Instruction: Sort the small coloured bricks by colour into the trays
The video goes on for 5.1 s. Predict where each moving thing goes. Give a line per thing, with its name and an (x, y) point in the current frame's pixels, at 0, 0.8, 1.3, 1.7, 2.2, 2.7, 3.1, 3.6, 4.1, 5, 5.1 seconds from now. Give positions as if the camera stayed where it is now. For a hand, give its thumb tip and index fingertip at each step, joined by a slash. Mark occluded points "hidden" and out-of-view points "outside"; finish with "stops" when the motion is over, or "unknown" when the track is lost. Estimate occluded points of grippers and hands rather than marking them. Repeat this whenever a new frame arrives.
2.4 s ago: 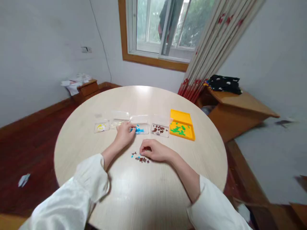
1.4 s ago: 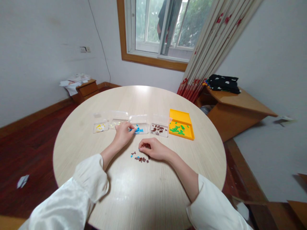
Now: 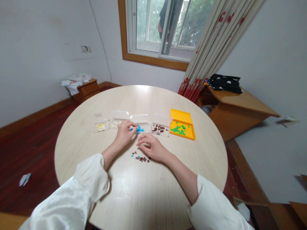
small blue brick: (139, 157) (138, 156) (139, 156) (141, 150) (143, 143) (145, 136) (145, 135) (145, 135) (144, 135) hidden hidden
left hand: (137, 127)/(138, 129) (135, 127)/(135, 129) (135, 127)/(135, 130) (135, 127)/(135, 130) (135, 127)/(135, 130) (138, 129)/(138, 131) (144, 134)/(145, 135) (144, 135)/(145, 134) (144, 134)/(144, 135) (134, 127)/(135, 128) (134, 127)/(135, 128)
right hand: (140, 146)/(137, 148) (138, 158)/(137, 158) (140, 157)/(140, 160) (141, 152)/(140, 155) (142, 146)/(141, 148) (145, 137)/(144, 137) (145, 135)/(146, 136) (146, 136)/(145, 135) (146, 136)/(145, 136) (137, 157)/(132, 159) (138, 156)/(133, 158)

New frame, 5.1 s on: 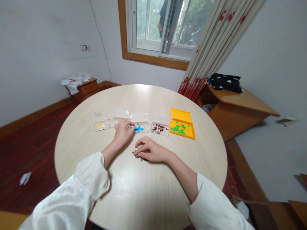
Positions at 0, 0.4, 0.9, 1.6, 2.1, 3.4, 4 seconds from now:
small blue brick: (134, 154) (139, 152) (142, 152) (146, 134) (145, 133) hidden hidden
small brown brick: (136, 151) (136, 151) (136, 151) (136, 151) (136, 151) (135, 151) (140, 146)
left hand: (134, 126)/(135, 127) (135, 125)/(134, 128) (134, 123)/(135, 126) (143, 132)/(143, 133) (145, 134)/(146, 135) (133, 126)/(133, 128) (134, 124)/(129, 130)
right hand: (138, 155)/(133, 157) (143, 152)/(138, 154) (144, 151)/(142, 153) (147, 135)/(145, 136) (146, 134)/(144, 136) (138, 152)/(134, 153) (140, 146)/(139, 146)

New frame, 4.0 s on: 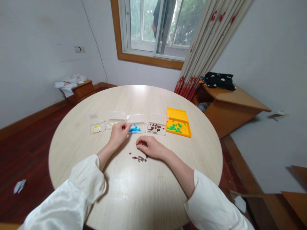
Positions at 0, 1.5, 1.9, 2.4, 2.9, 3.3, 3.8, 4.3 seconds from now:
small brown brick: (137, 147) (156, 126) (156, 126) hidden hidden hidden hidden hidden
small brown brick: (130, 153) (132, 152) (134, 151) (136, 148) (138, 141) (141, 135) stops
left hand: (130, 124)/(126, 131) (132, 154)/(130, 154) (134, 152)/(132, 152) (134, 149)/(136, 151) (137, 142)/(137, 144) (142, 135)/(140, 134) stops
right hand: (137, 147)/(136, 147) (156, 126)/(154, 126) (157, 126)/(153, 127) (157, 125)/(153, 125) (154, 126)/(150, 125) (143, 136)/(141, 135) stops

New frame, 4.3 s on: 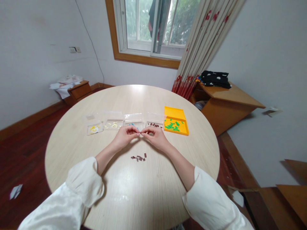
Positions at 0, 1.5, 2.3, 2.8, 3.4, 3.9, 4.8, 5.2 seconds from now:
oblong brown brick: (145, 155) (145, 155) (145, 155) (145, 155) (145, 155) (145, 156) (142, 137) (142, 137)
left hand: (141, 134)/(139, 133) (136, 129)/(134, 128) (136, 129)/(134, 128) (136, 129)/(133, 128) (136, 129)/(133, 128) (136, 129)/(134, 129) (143, 140)/(142, 140) (142, 140)/(142, 139)
right hand: (141, 134)/(139, 134) (158, 122)/(155, 123) (147, 155)/(143, 153) (149, 158)/(141, 157) (148, 158)/(142, 157) (147, 157)/(145, 158) (142, 139)/(141, 138) (143, 137)/(140, 138)

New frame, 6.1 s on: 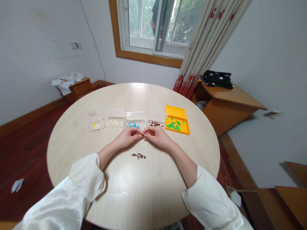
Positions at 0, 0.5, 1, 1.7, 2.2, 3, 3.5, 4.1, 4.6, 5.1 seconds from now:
oblong brown brick: (143, 134) (142, 135) (142, 134) (150, 125) (152, 125) hidden hidden hidden hidden hidden
flat square brown brick: (141, 156) (141, 156) (141, 156) (141, 156) (141, 156) (139, 152) (142, 146) (143, 144) (143, 143) (144, 140)
left hand: (143, 137)/(143, 137) (143, 137)/(142, 138) (143, 136)/(141, 138) (142, 135)/(141, 137) (142, 135)/(141, 137) (138, 127)/(132, 133) (138, 127)/(132, 133) (138, 127)/(132, 134) stops
right hand: (143, 136)/(141, 136) (144, 137)/(142, 137) (144, 136)/(141, 136) (151, 125)/(148, 124) (153, 125)/(150, 124) (139, 156)/(138, 155) (142, 147)/(141, 148) (143, 148)/(140, 144) (145, 144)/(143, 144) (144, 140)/(143, 141)

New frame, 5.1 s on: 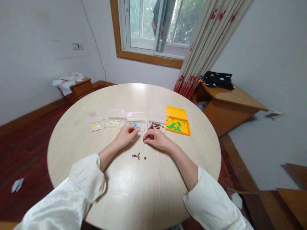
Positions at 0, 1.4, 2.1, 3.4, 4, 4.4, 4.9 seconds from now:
flat square brown brick: (144, 141) (144, 133) stops
left hand: (141, 129)/(135, 135) (144, 134)/(144, 138) (144, 134)/(143, 138) (144, 132)/(141, 136) stops
right hand: (145, 141)/(143, 142) (145, 132)/(141, 132) (144, 132)/(142, 135) (142, 136)/(139, 132) stops

